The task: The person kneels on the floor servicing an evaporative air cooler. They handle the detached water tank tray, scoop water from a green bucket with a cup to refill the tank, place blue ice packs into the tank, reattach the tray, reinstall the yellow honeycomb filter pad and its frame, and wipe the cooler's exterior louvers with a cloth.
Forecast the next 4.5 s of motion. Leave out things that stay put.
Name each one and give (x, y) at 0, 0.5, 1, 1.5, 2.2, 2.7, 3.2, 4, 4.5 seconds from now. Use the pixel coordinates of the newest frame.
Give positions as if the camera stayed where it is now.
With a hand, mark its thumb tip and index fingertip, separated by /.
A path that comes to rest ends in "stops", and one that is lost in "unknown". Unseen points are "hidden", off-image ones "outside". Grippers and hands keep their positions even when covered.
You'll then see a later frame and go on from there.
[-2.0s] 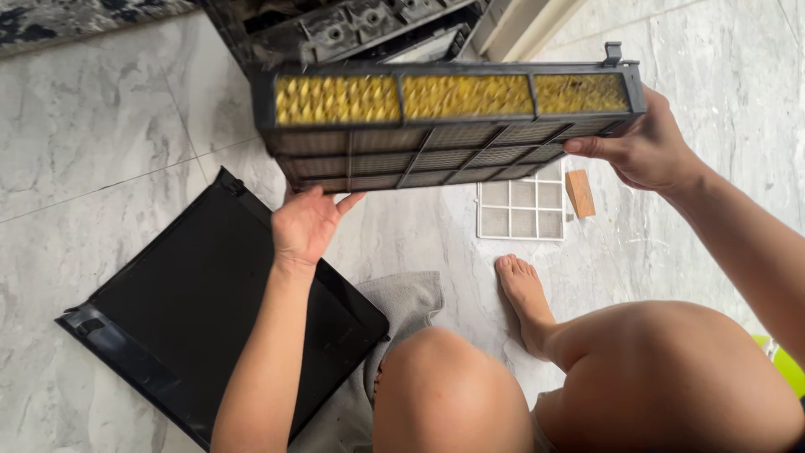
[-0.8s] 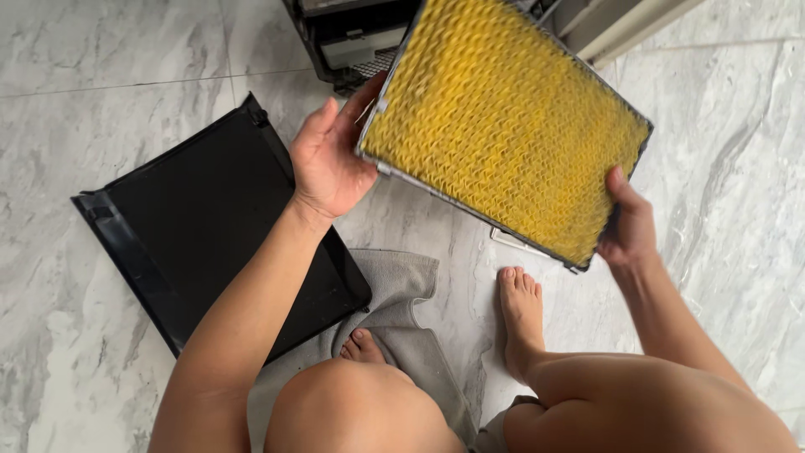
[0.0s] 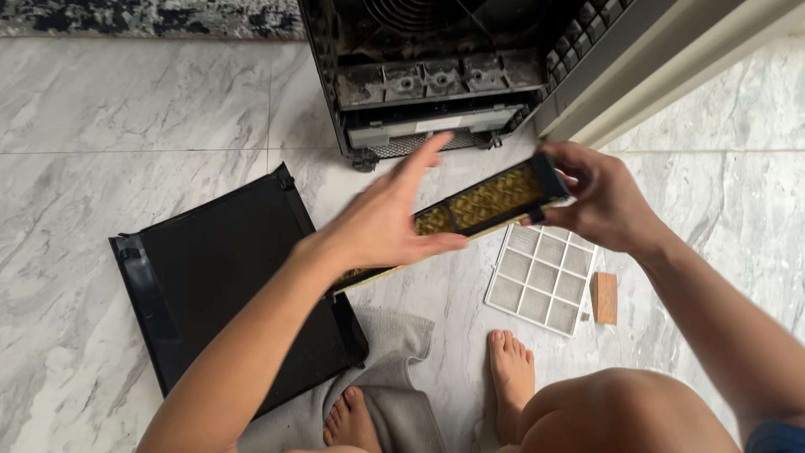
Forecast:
yellow honeycomb filter pad in black frame: (447, 220) (504, 131) (483, 42) (476, 30) (479, 25) (459, 24) (464, 28) (456, 41) (457, 43)
left hand: (450, 236)/(433, 138) (358, 172)/(318, 116) (335, 94)/(304, 40) (336, 55)/(305, 14) (345, 36)/outside (318, 29)/outside (342, 61)/(281, 3) (352, 100)/(310, 57) (353, 107)/(310, 52)
right hand: (528, 219)/(530, 161) (587, 163)/(611, 118) (559, 60)/(625, 6) (567, 36)/outside (614, 8)/outside (606, 0)/outside outside (550, 79)/(582, 68) (547, 77)/(582, 64)

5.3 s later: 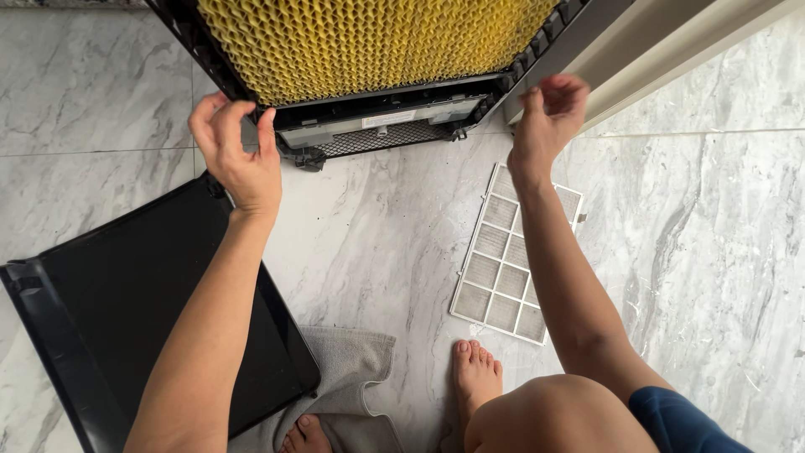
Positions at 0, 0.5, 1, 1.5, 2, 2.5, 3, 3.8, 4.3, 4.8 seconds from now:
light gray cleaning cloth: hidden hidden hidden hidden hidden hidden outside outside outside (776, 289)
left hand: (269, 110)/(250, 110) (264, 89)/(276, 88) (292, 133)/(283, 114) (348, 164)/(350, 143) (363, 194)/(370, 178) (387, 200)/(399, 193) (557, 269)/(565, 263) outside (698, 434)/outside (589, 201)/(589, 190)
right hand: (526, 82)/(551, 64) (490, 79)/(496, 57) (497, 59)/(503, 56) (491, 63)/(503, 54) (496, 71)/(494, 64) (543, 100)/(530, 92) (577, 383)/(593, 370) outside outside outside/(749, 278)

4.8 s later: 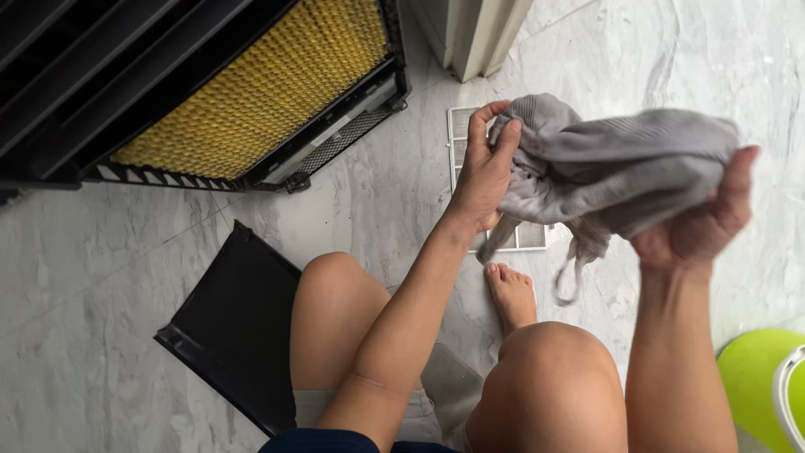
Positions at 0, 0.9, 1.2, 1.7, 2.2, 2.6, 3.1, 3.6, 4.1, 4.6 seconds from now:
light gray cleaning cloth: (610, 170) (401, 97) (407, 100) (417, 112) (383, 136) (392, 148) (329, 231) (295, 178) (287, 167) (278, 168)
left hand: (511, 125)/(513, 112) (396, 134)/(379, 111) (392, 114)/(367, 79) (404, 123)/(388, 90) (380, 153)/(383, 148) (396, 151)/(394, 144) (347, 229)/(347, 217) (271, 170)/(272, 157) (290, 163)/(263, 148) (277, 156)/(261, 149)
right hand: (741, 158)/(659, 139) (410, 112)/(403, 52) (421, 119)/(415, 59) (426, 101)/(414, 65) (403, 115)/(391, 87) (385, 95)/(386, 79) (330, 207)/(319, 199) (319, 167)/(293, 146) (327, 165)/(300, 151) (327, 164)/(300, 154)

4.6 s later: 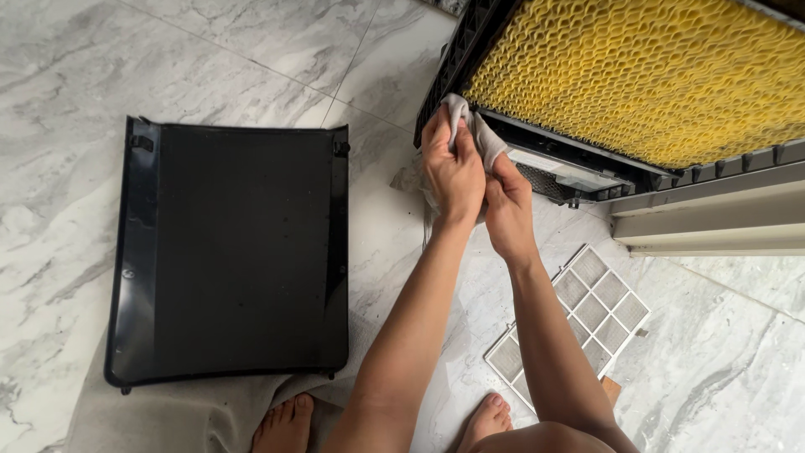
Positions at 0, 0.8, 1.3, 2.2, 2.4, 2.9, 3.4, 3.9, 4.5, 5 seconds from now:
light gray cleaning cloth: (468, 136) (438, 155) (437, 198) (413, 217) (413, 218) (472, 219) (438, 172) (430, 206) (422, 197) (418, 196)
left hand: (456, 124)/(450, 104) (422, 154)/(427, 146) (426, 174)/(426, 178) (465, 120)/(457, 111) (471, 109)/(465, 106) (458, 196)/(469, 194) (404, 149)/(399, 143) (410, 163)/(409, 163) (468, 148)/(460, 118) (479, 133)/(464, 107)
right hand: (482, 177)/(474, 145) (463, 136)/(466, 134) (453, 146)/(454, 141) (479, 217)/(478, 212) (488, 215)/(488, 212) (508, 194)/(502, 181) (485, 119)/(497, 122) (457, 141)/(460, 136) (486, 164)/(475, 165) (478, 182)/(474, 168)

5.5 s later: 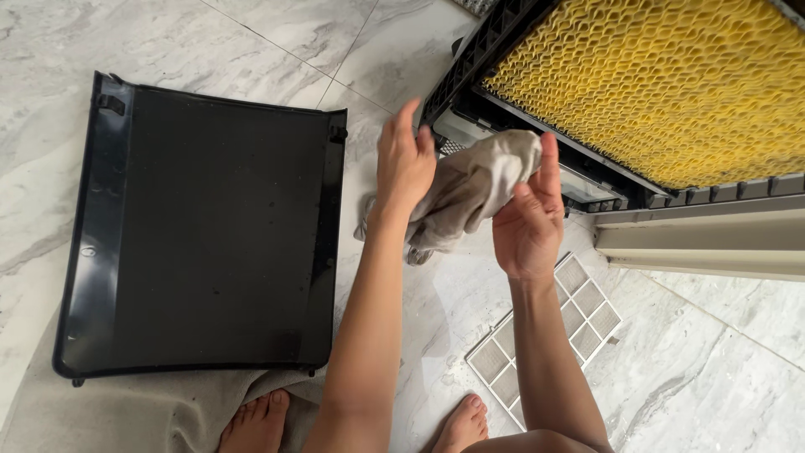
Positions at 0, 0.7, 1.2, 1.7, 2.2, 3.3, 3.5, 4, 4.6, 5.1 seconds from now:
light gray cleaning cloth: (468, 189) (451, 179) (434, 174) (459, 215) (511, 256) (542, 210) (538, 212) (569, 207) (581, 206) (594, 209)
left hand: (427, 137)/(418, 112) (460, 124)/(460, 110) (447, 122)/(457, 109) (435, 191)/(439, 176) (532, 264)/(533, 243) (565, 212)/(557, 196) (573, 204)/(571, 186) (569, 225)/(569, 212) (565, 223)/(564, 212) (579, 234)/(579, 221)
right hand: (515, 190)/(534, 147) (534, 143)/(520, 115) (510, 140)/(484, 117) (521, 203)/(509, 192) (550, 255)/(552, 250) (586, 205)/(618, 207) (595, 194)/(628, 202) (618, 201)/(645, 198) (630, 203)/(657, 202) (640, 188)/(670, 183)

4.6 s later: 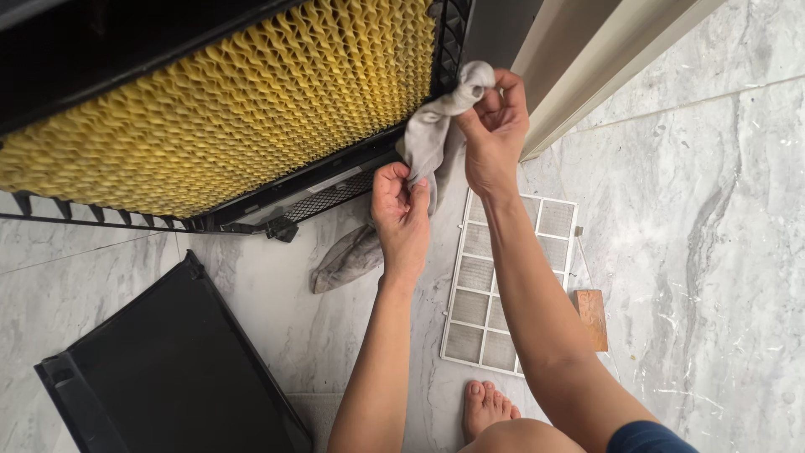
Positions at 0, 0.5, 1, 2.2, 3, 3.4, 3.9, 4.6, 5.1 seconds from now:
light gray cleaning cloth: (424, 154) (432, 149) (440, 141) (286, 298) (216, 276) (333, 294) (242, 127) (95, 201) (305, 139)
left hand: (426, 179)/(415, 171) (441, 179)/(430, 170) (439, 181)/(436, 172) (182, 178)/(165, 179) (153, 209)/(138, 205) (287, 280)/(273, 258) outside outside (134, 215)/outside
right hand: (463, 112)/(486, 87) (454, 94)/(474, 64) (460, 75)/(478, 50) (356, 341)/(355, 333) (282, 275)/(274, 253) (366, 250)/(359, 232) outside (178, 127)/(156, 128) outside

